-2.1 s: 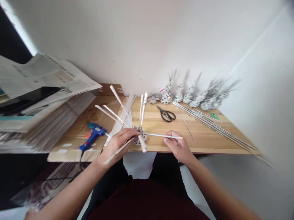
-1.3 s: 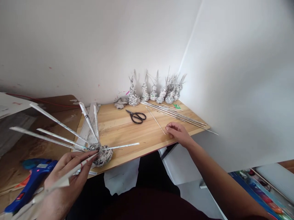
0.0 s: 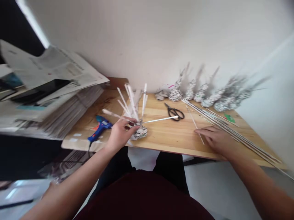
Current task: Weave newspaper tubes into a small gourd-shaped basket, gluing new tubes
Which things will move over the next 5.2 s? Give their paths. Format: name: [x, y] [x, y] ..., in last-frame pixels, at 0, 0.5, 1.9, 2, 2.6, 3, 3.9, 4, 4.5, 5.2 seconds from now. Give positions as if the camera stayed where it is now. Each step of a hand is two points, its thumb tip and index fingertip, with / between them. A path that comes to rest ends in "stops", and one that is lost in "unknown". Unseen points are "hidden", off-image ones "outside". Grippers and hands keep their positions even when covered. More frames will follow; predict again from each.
woven newspaper basket with spokes: [139, 130] [139, 131] [142, 133] [143, 133] [144, 133] [143, 133] [143, 134] [144, 134] [144, 135] [145, 136]
thin rolled newspaper tube: [196, 125] [195, 117] [176, 129] [177, 129] [179, 130] [182, 126] [181, 132] [182, 132] [178, 136] [177, 137]
left hand: [138, 126]/[135, 125] [139, 126]/[138, 122] [146, 129]/[142, 122] [145, 129]/[143, 124] [144, 128]/[143, 126] [144, 128]/[142, 126] [145, 128]/[143, 127] [143, 126]/[143, 127] [146, 130]/[145, 128] [146, 130]/[147, 128]
right hand: [203, 133]/[194, 131] [195, 130]/[191, 133] [158, 127]/[152, 126] [159, 127]/[152, 126] [161, 127]/[154, 127] [162, 126]/[151, 125] [159, 130]/[147, 129] [159, 131]/[147, 129] [150, 130]/[148, 131] [151, 132]/[149, 132]

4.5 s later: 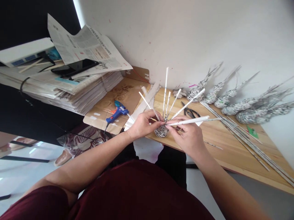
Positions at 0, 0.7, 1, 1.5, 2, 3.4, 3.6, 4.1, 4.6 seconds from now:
thin rolled newspaper tube: [195, 137] [194, 138] [198, 139] [200, 140] [200, 136] [192, 131] [192, 131] [192, 129] [191, 128]

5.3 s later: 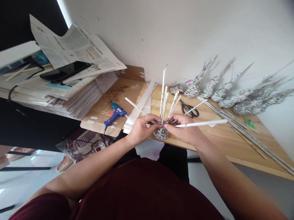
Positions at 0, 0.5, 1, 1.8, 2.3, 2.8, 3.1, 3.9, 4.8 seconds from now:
woven newspaper basket with spokes: [161, 131] [161, 132] [161, 133] [149, 126] [132, 116] [102, 118] [76, 120] [37, 143] [18, 150]
thin rolled newspaper tube: [190, 126] [187, 128] [190, 132] [178, 131] [187, 122] [172, 131] stops
blue hot glue gun: [115, 114] [115, 114] [115, 114] [115, 114] [115, 114] [115, 114] [115, 114] [107, 113] [113, 132]
left hand: [163, 126]/[162, 123] [162, 126]/[161, 127] [163, 129]/[160, 129] [152, 125]/[151, 123] [132, 113]/[129, 112] [101, 116]/[99, 114] [74, 118]/[72, 115] [35, 140]/[32, 132] [18, 145]/[8, 141]
right hand: [165, 126]/[168, 126] [165, 127]/[166, 127] [165, 128]/[165, 128] [156, 128]/[154, 117] [169, 118]/[169, 119] [140, 127]/[142, 129] [120, 121]/[122, 118] [101, 117]/[110, 117] [110, 148]/[121, 142]

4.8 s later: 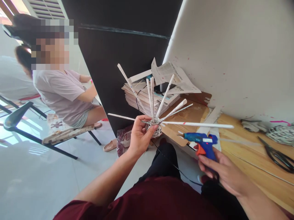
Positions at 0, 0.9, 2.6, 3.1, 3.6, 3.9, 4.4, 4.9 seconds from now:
woven newspaper basket with spokes: [155, 128] [183, 142] [180, 143] [140, 117] [148, 126] [154, 131] [178, 146] [181, 145]
thin rolled newspaper tube: [264, 171] [264, 171] [264, 171] [264, 171] [264, 171] [264, 171] [264, 171] [268, 206]
blue hot glue gun: [204, 143] [238, 176] [240, 182] [218, 143] [185, 121] stops
left hand: [159, 125]/[150, 121] [181, 150]/[181, 146] [177, 148]/[180, 148] [147, 123]/[137, 117] [154, 134]/[147, 127] [157, 139]/[151, 129] [180, 149]/[176, 139] [189, 150]/[183, 140]
right hand: [197, 155]/[198, 154] [229, 186]/[217, 187] [223, 191]/[212, 175] [212, 144]/[210, 149] [188, 116]/[185, 117] [209, 137]/[209, 138] [245, 163]/[245, 161] [233, 183]/[231, 187]

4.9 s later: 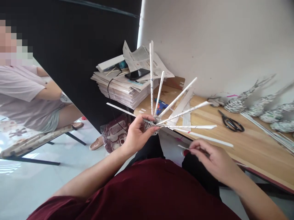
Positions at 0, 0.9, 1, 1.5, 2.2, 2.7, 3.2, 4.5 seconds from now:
woven newspaper basket with spokes: [152, 125] [163, 132] [162, 132] [164, 134] [165, 136] [166, 138] [168, 138] [166, 147]
thin rolled newspaper tube: [213, 156] [196, 152] [196, 152] [195, 152] [197, 155] [197, 157] [198, 157] [205, 164]
left hand: [159, 128]/[153, 120] [164, 140]/[162, 135] [164, 140]/[162, 135] [165, 142]/[162, 138] [165, 144]/[163, 139] [167, 147]/[164, 141] [168, 147]/[165, 141] [172, 149]/[165, 142]
right hand: [194, 147]/[193, 150] [182, 144]/[174, 139] [181, 144]/[173, 139] [182, 147]/[170, 140] [183, 148]/[172, 142] [184, 149]/[173, 144] [184, 149]/[174, 144] [185, 151]/[174, 147]

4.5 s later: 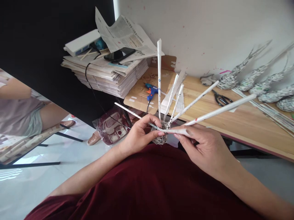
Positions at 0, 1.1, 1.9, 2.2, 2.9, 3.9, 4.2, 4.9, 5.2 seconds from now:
woven newspaper basket with spokes: [160, 133] [161, 132] [167, 139] [171, 142] [174, 141] [185, 138] [185, 140] [191, 141] [191, 141]
thin rolled newspaper tube: [201, 146] [198, 146] [220, 160] [227, 166] hidden [252, 174] [250, 175] [242, 167] [244, 167]
left hand: [166, 134]/[159, 129] [166, 134]/[160, 130] [174, 136]/[167, 131] [179, 139]/[171, 133] [185, 142]/[174, 134] [187, 149]/[180, 142] [187, 150]/[180, 144] [187, 153]/[186, 152] [187, 153]/[184, 150]
right hand: [179, 134]/[168, 132] [181, 134]/[169, 133] [188, 139]/[175, 137] [194, 142]/[181, 139] [196, 144]/[183, 138] [207, 152]/[195, 149] [205, 152]/[190, 149] [198, 156]/[193, 152] [197, 154]/[193, 153]

